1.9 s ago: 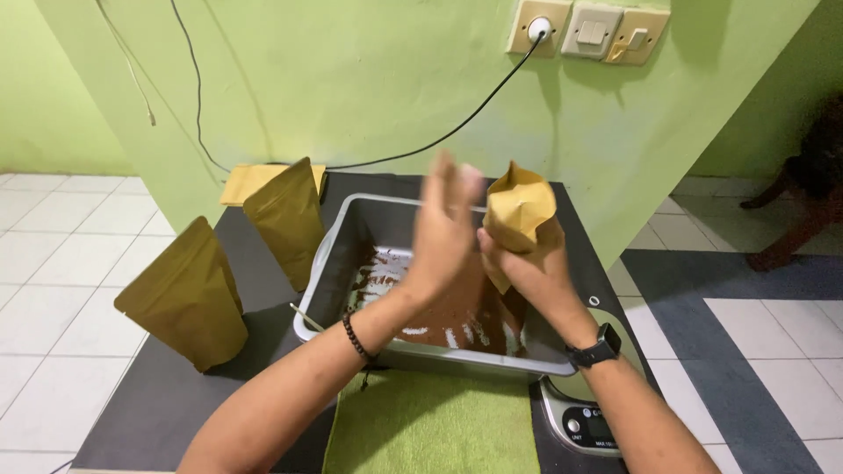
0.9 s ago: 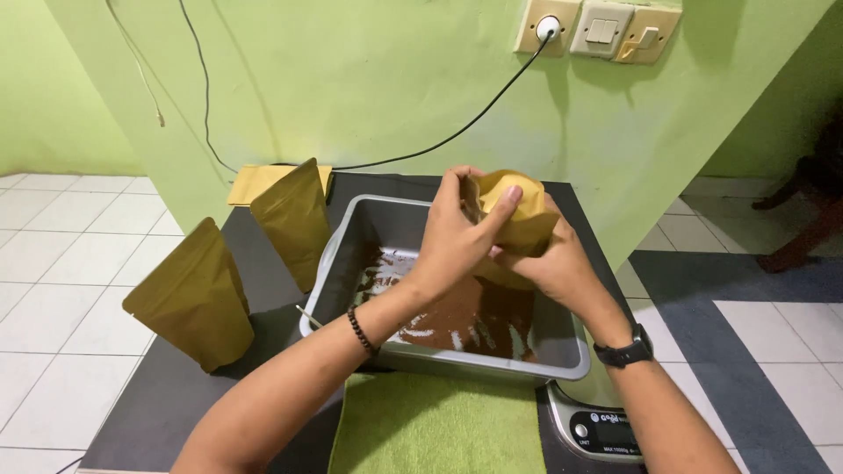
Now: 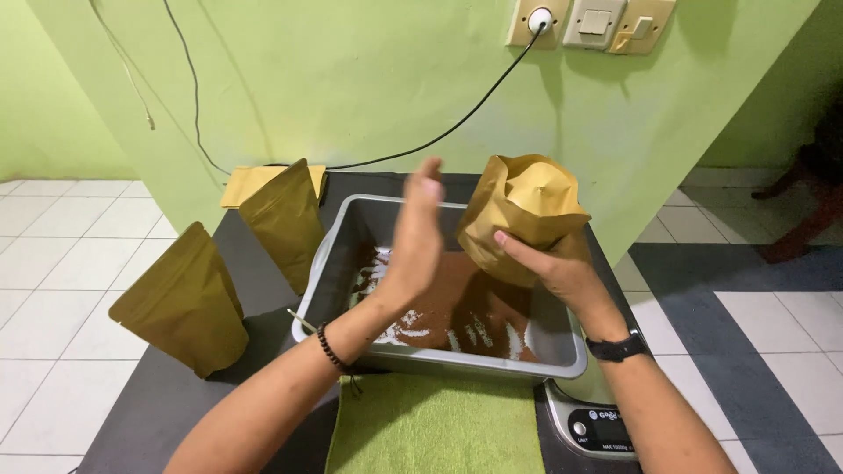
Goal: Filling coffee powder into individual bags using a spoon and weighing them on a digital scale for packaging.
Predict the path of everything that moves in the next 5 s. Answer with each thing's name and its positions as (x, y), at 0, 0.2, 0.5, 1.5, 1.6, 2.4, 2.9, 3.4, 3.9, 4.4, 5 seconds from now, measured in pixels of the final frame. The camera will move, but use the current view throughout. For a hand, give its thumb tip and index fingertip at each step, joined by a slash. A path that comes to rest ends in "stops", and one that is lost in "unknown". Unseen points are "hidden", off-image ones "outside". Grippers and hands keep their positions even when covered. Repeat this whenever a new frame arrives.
kraft paper stand-up pouch: (519, 219) (527, 216) (520, 222) (430, 368) (416, 425) (421, 438) stops
kraft paper stand-up pouch: (285, 224) (285, 224) (285, 224) (285, 224) (285, 224) (285, 224) (291, 217) (125, 272) (234, 460) (179, 473) (192, 453)
left hand: (441, 193)/(456, 163) (414, 189)/(421, 159) (467, 246)/(439, 173) (372, 392)/(310, 302) (364, 449)/(305, 361) (307, 246)/(272, 263) (271, 170)/(271, 178) (59, 165)/outside (215, 445)/(198, 456) (206, 416)/(201, 455) (188, 403)/(127, 443)
right hand: (484, 246)/(510, 195) (491, 240)/(515, 190) (492, 262)/(509, 204) (419, 434)/(429, 374) (407, 459)/(402, 436) (425, 450)/(422, 420) (447, 450)/(444, 421) outside/(376, 435) outside/(205, 405) (234, 472)/(207, 404) (282, 404)/(214, 413)

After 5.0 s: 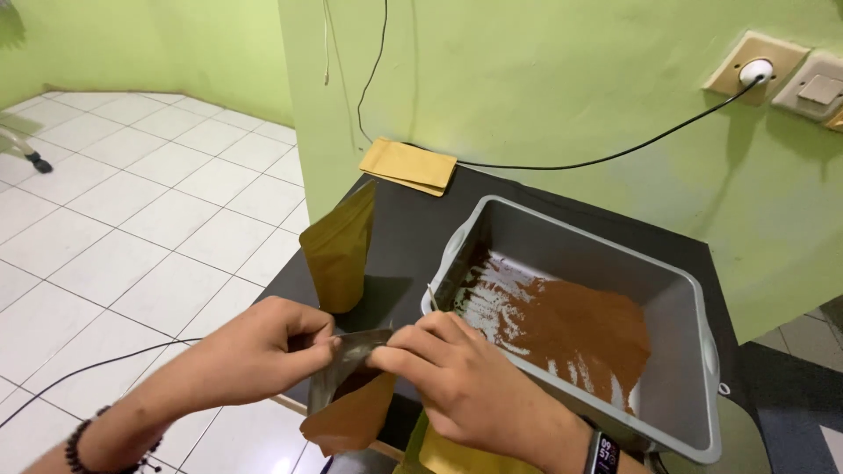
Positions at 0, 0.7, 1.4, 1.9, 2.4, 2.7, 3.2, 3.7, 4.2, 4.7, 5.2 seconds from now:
kraft paper stand-up pouch: (350, 395) (369, 396) (521, 288) (632, 290) (684, 303) (697, 314) (728, 311) (732, 311) (717, 308) (686, 310) (673, 293)
right hand: (427, 383)/(377, 368) (393, 400)/(413, 393) (578, 467)/(611, 405) outside/(632, 450) (654, 361)/(753, 301) (664, 330)/(746, 295) (666, 318)/(734, 299) (671, 311)/(727, 306) (667, 321)/(739, 299) (684, 312)/(733, 294) (681, 315)/(737, 273)

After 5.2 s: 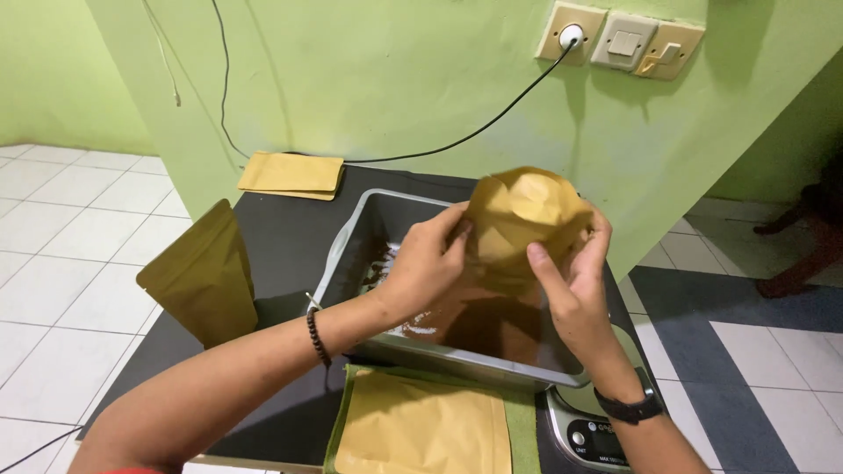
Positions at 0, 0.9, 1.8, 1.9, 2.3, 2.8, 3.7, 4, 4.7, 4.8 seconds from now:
kraft paper stand-up pouch: (522, 230) (540, 213) (529, 220) (529, 223) (525, 227) (607, 204) (448, 434) (445, 423) (428, 431) (428, 431)
kraft paper stand-up pouch: (205, 276) (205, 276) (205, 276) (205, 276) (205, 276) (205, 276) (205, 276) (205, 276) (176, 280) (176, 307)
left hand: (472, 228)/(483, 202) (527, 227)/(506, 157) (535, 247)/(530, 183) (535, 254)/(526, 190) (552, 246)/(520, 186) (502, 288)/(447, 171) (119, 378)/(83, 339) (171, 301)/(125, 254) (159, 298)/(160, 277) (158, 317)/(159, 289)
right hand: (526, 248)/(564, 200) (540, 245)/(559, 210) (541, 285)/(606, 225) (518, 297)/(598, 223) (481, 281)/(545, 199) (522, 253)/(593, 195) (453, 467)/(446, 386) (437, 473)/(445, 380) (379, 442)/(357, 417) (335, 441)/(310, 397)

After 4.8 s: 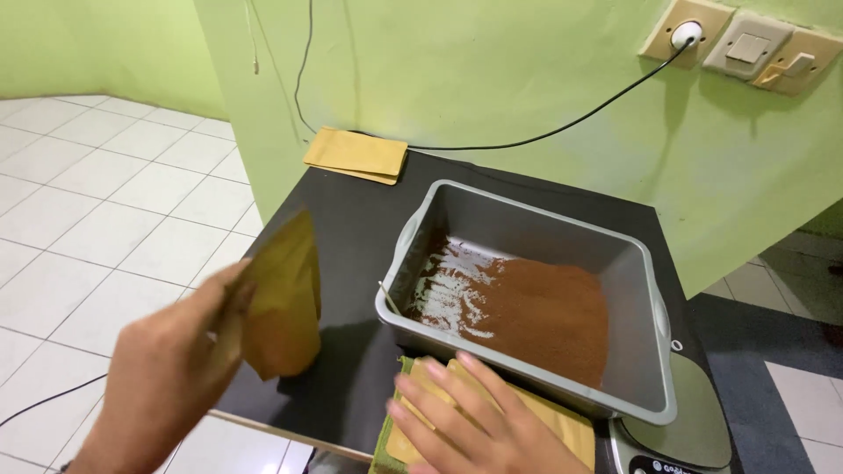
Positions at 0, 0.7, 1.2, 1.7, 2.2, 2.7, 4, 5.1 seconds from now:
kraft paper stand-up pouch: (281, 300) (287, 364) (288, 356) (296, 344) (310, 341) (492, 282) (669, 244) (650, 260)
left hand: (241, 298)/(244, 270) (285, 339)/(277, 356) (288, 334)/(261, 362) (236, 353)/(250, 319) (310, 427)/(305, 343) (391, 252)/(434, 231) (629, 215)/(750, 231) (682, 357)/(713, 229)
right hand: (409, 452)/(391, 406) (286, 402)/(272, 316) (310, 354)/(292, 331) (351, 332)/(317, 329) (383, 309)/(369, 306) (660, 406)/(679, 374) (590, 316)/(720, 239) (593, 328)/(662, 286)

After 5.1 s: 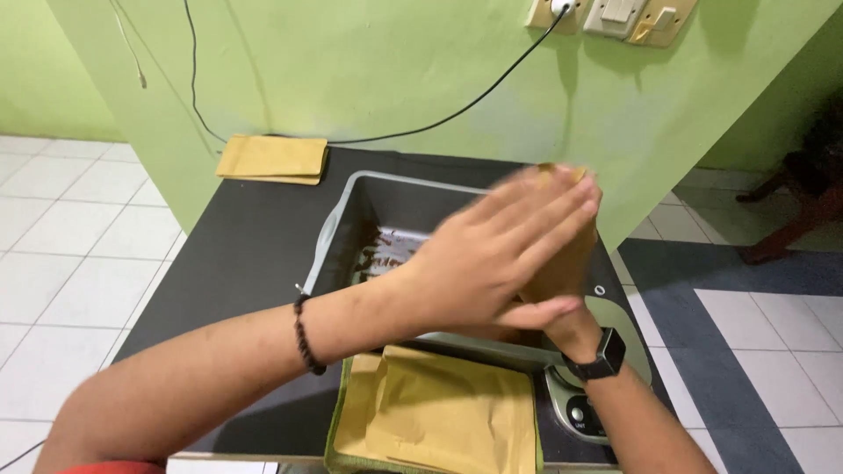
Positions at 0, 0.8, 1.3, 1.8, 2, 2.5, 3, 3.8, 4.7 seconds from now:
kraft paper stand-up pouch: (560, 224) (555, 223) (545, 219) (533, 223) (549, 222) (606, 217) (410, 284) (436, 437) (437, 420)
left hand: (578, 314)/(584, 188) (576, 319)/(557, 189) (561, 350)/(553, 228) (532, 356)/(536, 251) (462, 424)/(447, 313) (358, 444)/(343, 385) (431, 361)/(366, 248) (423, 466)/(361, 390) (393, 424)/(353, 367)
right hand: (518, 298)/(573, 247) (506, 225)/(562, 182) (520, 210)/(564, 180) (498, 224)/(557, 182) (492, 228)/(583, 173) (553, 201)/(638, 165) (382, 353)/(414, 200) outside/(451, 438) (432, 473)/(431, 418)

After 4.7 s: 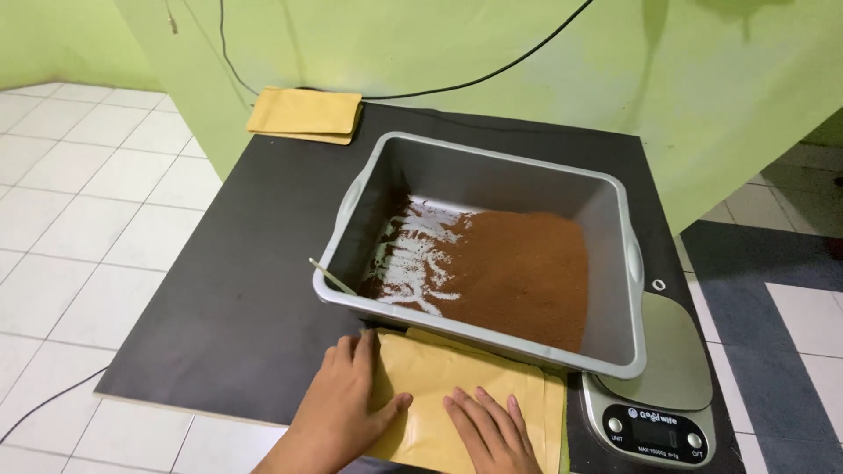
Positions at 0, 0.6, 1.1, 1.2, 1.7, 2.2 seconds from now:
kraft paper stand-up pouch: hidden (467, 414) (470, 411) (477, 417) (162, 313) (233, 299)
kraft paper stand-up pouch: hidden (472, 412) (472, 409) (476, 415) (137, 315) (223, 295)
kraft paper stand-up pouch: (454, 402) (470, 410) (474, 405) (478, 411) (155, 304) (230, 290)
left hand: (409, 399)/(373, 337) (403, 404)/(373, 352) (390, 421)/(391, 383) (363, 444)/(381, 407) (118, 392)/(129, 370) (243, 385)/(240, 332)
right hand: (444, 456)/(448, 399) (510, 452)/(603, 407) (521, 432)/(581, 398) (531, 432)/(579, 402) (441, 434)/(451, 389) (441, 413)/(444, 380)

